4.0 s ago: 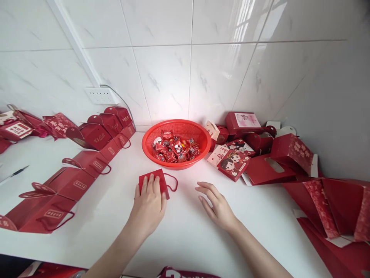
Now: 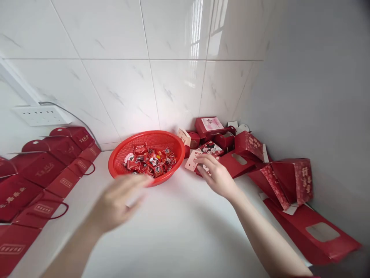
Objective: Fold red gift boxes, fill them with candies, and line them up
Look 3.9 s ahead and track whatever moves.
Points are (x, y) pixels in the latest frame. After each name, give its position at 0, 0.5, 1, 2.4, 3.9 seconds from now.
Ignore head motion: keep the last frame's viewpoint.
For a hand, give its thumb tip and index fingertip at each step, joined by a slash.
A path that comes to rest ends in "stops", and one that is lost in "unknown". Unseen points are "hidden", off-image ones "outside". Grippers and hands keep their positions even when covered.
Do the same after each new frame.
red gift box with cord handle: (193, 140) (193, 140) (189, 138) (162, 223) (169, 225)
left hand: (142, 198)/(152, 179) (181, 221)/(183, 195) unknown
right hand: (201, 167)/(194, 162) (203, 141)/(205, 140) (189, 138)/(192, 134) (175, 206)/(180, 205) (177, 203)/(171, 204)

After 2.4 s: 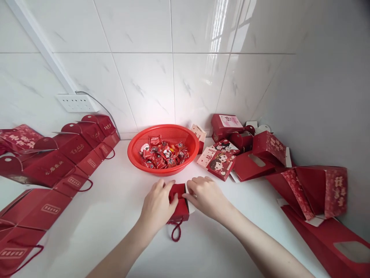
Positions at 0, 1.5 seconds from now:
left hand: (174, 192)/(175, 181) (172, 201)/(167, 207)
right hand: (187, 194)/(192, 194) (188, 192)/(182, 192)

